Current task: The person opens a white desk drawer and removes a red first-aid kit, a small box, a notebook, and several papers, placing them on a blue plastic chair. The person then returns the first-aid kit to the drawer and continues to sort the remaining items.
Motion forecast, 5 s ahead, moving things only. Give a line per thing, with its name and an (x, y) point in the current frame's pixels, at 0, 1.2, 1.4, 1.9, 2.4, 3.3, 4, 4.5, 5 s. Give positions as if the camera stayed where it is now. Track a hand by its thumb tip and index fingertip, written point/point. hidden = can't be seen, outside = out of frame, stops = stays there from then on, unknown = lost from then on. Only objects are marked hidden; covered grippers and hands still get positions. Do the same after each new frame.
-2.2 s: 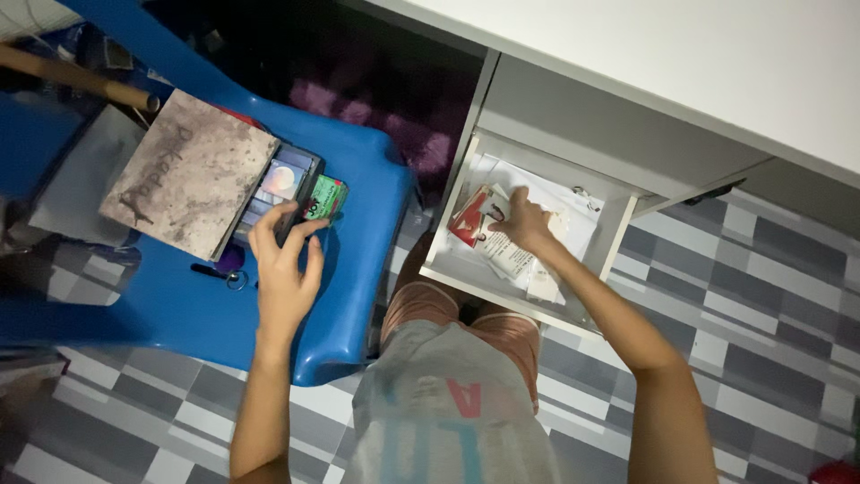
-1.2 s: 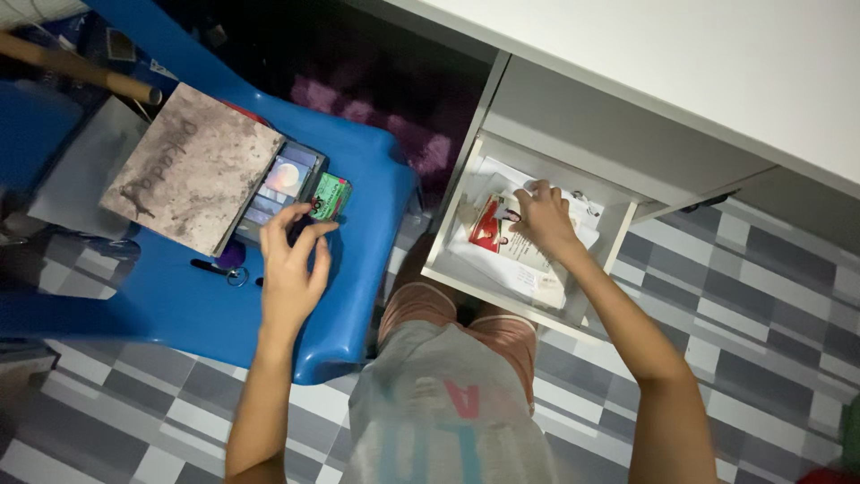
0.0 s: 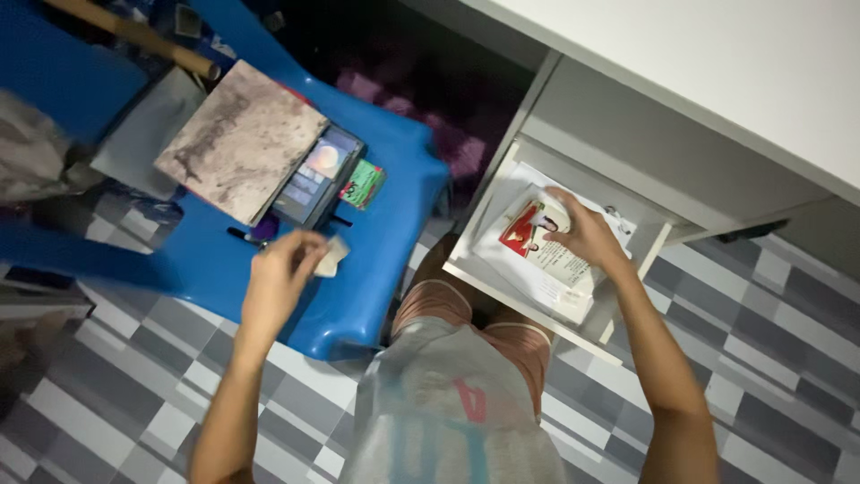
red and white leaflet bundle: (543, 239) (568, 231) (563, 228) (640, 223) (488, 245) (351, 265) (341, 267) (347, 261) (347, 261)
white notebook with yellow tape: (517, 272) (517, 272) (517, 272) (517, 272) (517, 272) (517, 272) (517, 272) (517, 272) (539, 248)
left hand: (326, 250)/(323, 241) (525, 232)/(529, 215) (520, 233)/(522, 218) (513, 240)/(501, 202) (452, 214)/(484, 223) (320, 275)/(313, 247) (337, 328)/(320, 260) (333, 333)/(343, 281) (336, 331)/(346, 281)
right hand: (543, 242)/(550, 195) (590, 241)/(608, 199) (583, 245)/(607, 210) (647, 224)/(682, 195) (519, 264)/(509, 232) (364, 299)/(327, 306) (366, 302)/(334, 302) (543, 218)/(551, 185) (559, 250)/(558, 218)

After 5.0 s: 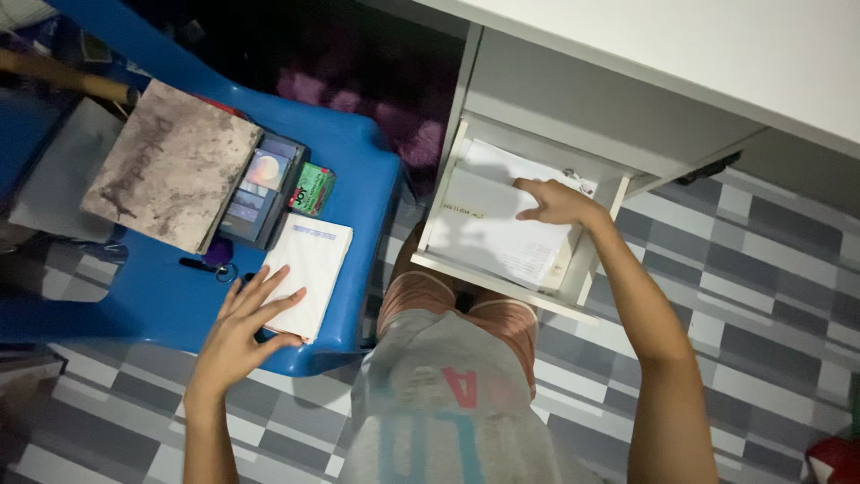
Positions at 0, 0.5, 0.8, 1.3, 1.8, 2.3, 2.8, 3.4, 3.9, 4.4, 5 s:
white notebook with yellow tape: (500, 222) (501, 181) (353, 281) (314, 285) (198, 185) (163, 149) stops
stack of white envelopes and papers: hidden (483, 195) (483, 195) (483, 195) (483, 195) (483, 195) (499, 211) (499, 222) (507, 203) (528, 163) (490, 168)
left hand: (305, 348)/(305, 296) (297, 292)/(312, 285) (237, 272)/(310, 243) (292, 311)/(279, 270) (149, 221)/(128, 178) (98, 161)/(76, 127) (383, 196)/(397, 180) (461, 196)/(467, 191) (458, 183)/(454, 177) (446, 218)/(462, 167) (433, 174)/(438, 166)
right hand: (519, 220)/(513, 188) (560, 200)/(560, 179) (437, 280)/(418, 270) (370, 240)/(366, 200) (270, 207)/(280, 164) (338, 169)/(321, 138) (515, 217)/(533, 163) (507, 227)/(514, 198) (518, 208)/(528, 175) (562, 188)/(571, 173) (563, 177)/(574, 164)

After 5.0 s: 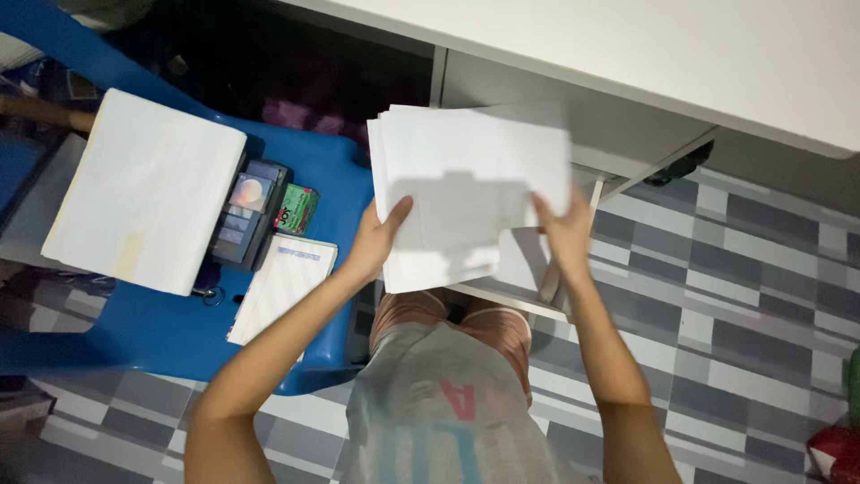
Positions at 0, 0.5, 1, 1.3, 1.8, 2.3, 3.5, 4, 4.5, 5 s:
stack of white envelopes and papers: (464, 192) (444, 199) (446, 206) (449, 206) (440, 200) (259, 196) (147, 202) stops
long flat peach and white package: (552, 273) (552, 273) (552, 273) (552, 273) (552, 273) (552, 273) (552, 273) (581, 284) (573, 231) (347, 262)
small coiled white cable: (531, 202) (531, 202) (531, 202) (531, 202) (531, 202) (531, 202) (551, 214) (575, 223) (629, 224) (412, 226)
left hand: (408, 200)/(414, 192) (414, 205)/(419, 194) (409, 204)/(416, 200) (412, 207)/(419, 198) (418, 220)/(409, 198) (231, 229)/(199, 188) (498, 243)/(498, 235) (589, 271)/(573, 270) (548, 235)/(547, 235) (368, 294)/(358, 260)
right hand: (536, 196)/(547, 183) (482, 221)/(501, 196) (509, 208)/(500, 205) (501, 203)/(484, 202) (493, 201)/(512, 164) (309, 214)/(309, 194) (554, 220)/(551, 215) (581, 225)/(577, 210) (627, 223)/(624, 224) (389, 233)/(405, 201)

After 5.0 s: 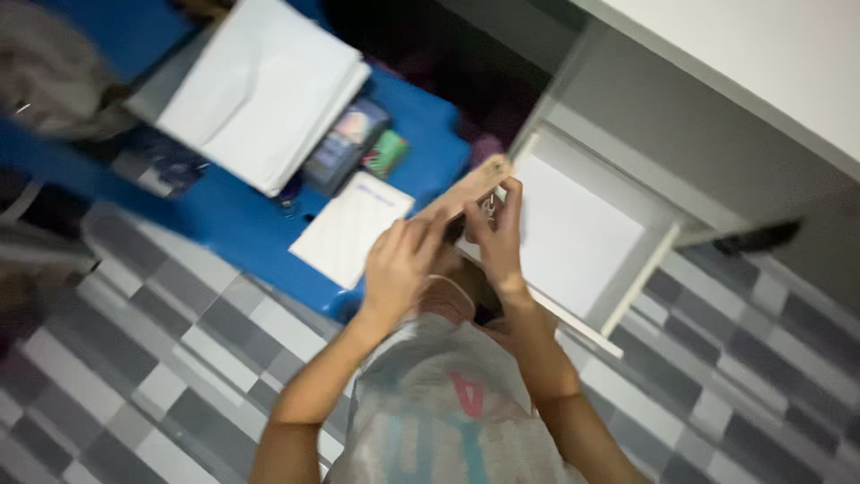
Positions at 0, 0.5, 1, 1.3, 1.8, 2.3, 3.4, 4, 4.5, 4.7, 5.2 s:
white notebook with yellow tape: (329, 124) (329, 124) (329, 124) (329, 124) (329, 124) (329, 124) (317, 124) (317, 126) (301, 119) (296, 119) (285, 101)
stack of white envelopes and papers: (258, 94) (258, 94) (258, 94) (258, 94) (258, 94) (258, 94) (253, 94) (253, 97) (243, 88) (241, 90) (245, 82)
long flat peach and white package: (457, 198) (326, 241) (322, 259) (323, 252) (332, 241) (336, 225) stops
small coiled white cable: (492, 207) (378, 203) (375, 199) (373, 197) (370, 194) hidden (336, 201) stops
mottled beige notebook: hidden hidden hidden hidden hidden hidden hidden hidden (301, 134) (295, 132) (285, 111)
left hand: (435, 249)/(441, 214) (344, 264)/(333, 245) (218, 453)/(222, 410) (257, 451)/(282, 399) (308, 217)/(313, 197) (274, 113)/(240, 77) (216, 146)/(209, 151) (223, 130)/(190, 126) (206, 115)/(181, 120) (205, 117)/(191, 112) (205, 115)/(195, 124)
right hand: (468, 206)/(492, 183) (370, 212)/(366, 192) (346, 236)/(335, 225) (353, 227)/(344, 219) (346, 192)/(335, 182) (299, 158)/(290, 120) (333, 68)/(351, 56) (328, 69)/(340, 63) (317, 52)/(332, 62) (308, 45)/(323, 54) (300, 22)/(313, 37)

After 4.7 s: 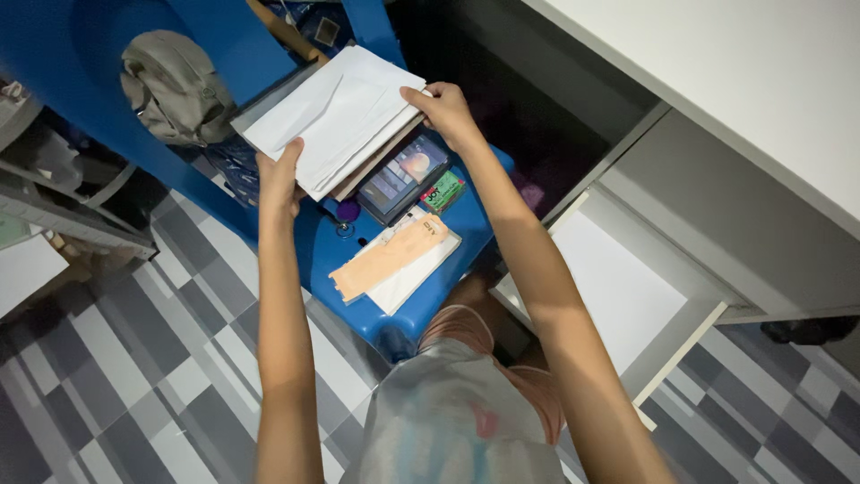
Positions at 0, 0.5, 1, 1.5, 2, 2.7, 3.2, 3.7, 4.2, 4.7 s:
white notebook with yellow tape: (375, 152) (369, 135) (370, 119) (373, 123) (362, 121) (362, 182) (380, 176) (402, 172) stops
stack of white envelopes and papers: (333, 120) (337, 114) (331, 109) (332, 107) (321, 104) (305, 156) (333, 160) (341, 155) stops
mottled beige notebook: (372, 164) (368, 144) (374, 126) (381, 123) (375, 125) (375, 183) hidden hidden hidden hidden
red first-aid kit: hidden (370, 153) (370, 153) (365, 158) (367, 152) (445, 65) (502, 96) (602, 203) (666, 318) (636, 349)
left hand: (299, 139)/(285, 132) (298, 137)/(284, 142) (295, 139)/(290, 135) (294, 138)/(273, 137) (285, 148)/(268, 135) (271, 197)/(246, 176) (309, 186)/(282, 178) (432, 218)/(399, 182) (610, 320)/(592, 274) (597, 362)/(580, 337)
right hand: (403, 91)/(412, 100) (401, 72)/(408, 85) (434, 71)/(418, 83) (387, 110)/(395, 94) (392, 89)/(409, 76) (495, 63)/(500, 87) (506, 126)/(567, 79) (653, 228)/(698, 202) (722, 327)/(747, 308) (666, 325)/(669, 296)

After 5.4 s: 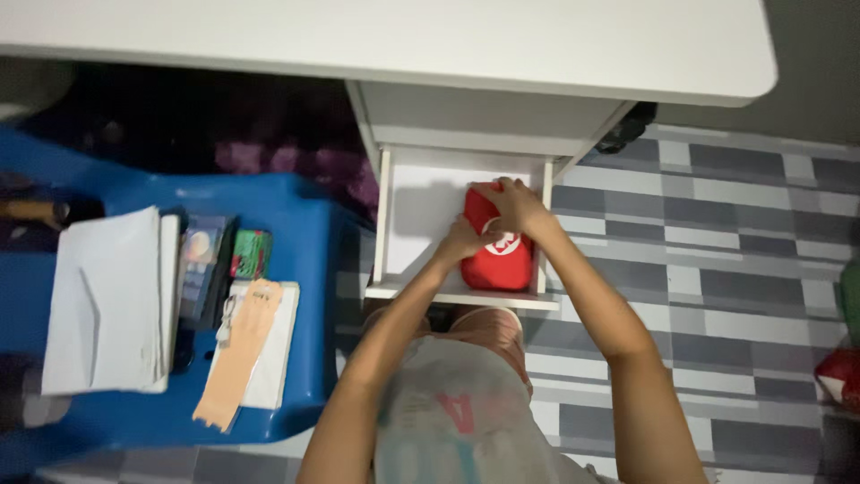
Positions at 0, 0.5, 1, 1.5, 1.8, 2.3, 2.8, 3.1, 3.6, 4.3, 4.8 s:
white notebook with yellow tape: (168, 293) (168, 293) (168, 293) (168, 293) (140, 281) (128, 286) (131, 291) (141, 289) (125, 294) (110, 287) (218, 224)
stack of white envelopes and papers: (103, 302) (103, 302) (103, 302) (103, 302) (97, 303) (94, 305) (98, 303) (100, 301) (104, 302) (85, 304) (177, 271)
mottled beige notebook: hidden hidden hidden hidden hidden (137, 304) (145, 355) (138, 302) (128, 290) (114, 283) (211, 220)
red first-aid kit: (499, 237) (470, 244) stops
small clear makeup compact: (199, 245) (199, 245) (199, 245) (185, 254) (240, 244) (197, 276) stops
left hand: (500, 237)/(468, 227) (397, 267)/(383, 257) (152, 382)/(79, 363) (145, 372)/(129, 324) (148, 372)/(72, 343) (125, 359)/(86, 342) (124, 366)/(86, 345) (140, 365)/(85, 346) (119, 389)/(79, 348) (80, 387)/(62, 357) (161, 349)/(155, 323)
right hand: (491, 232)/(475, 184) (383, 270)/(341, 251) (177, 293)/(146, 249) (178, 277)/(153, 254) (247, 252)/(223, 228) (183, 269)/(172, 257) (122, 305)/(125, 290) (158, 319)/(172, 320) (109, 335)/(132, 321) (100, 340)/(111, 304) (231, 272)/(216, 255)

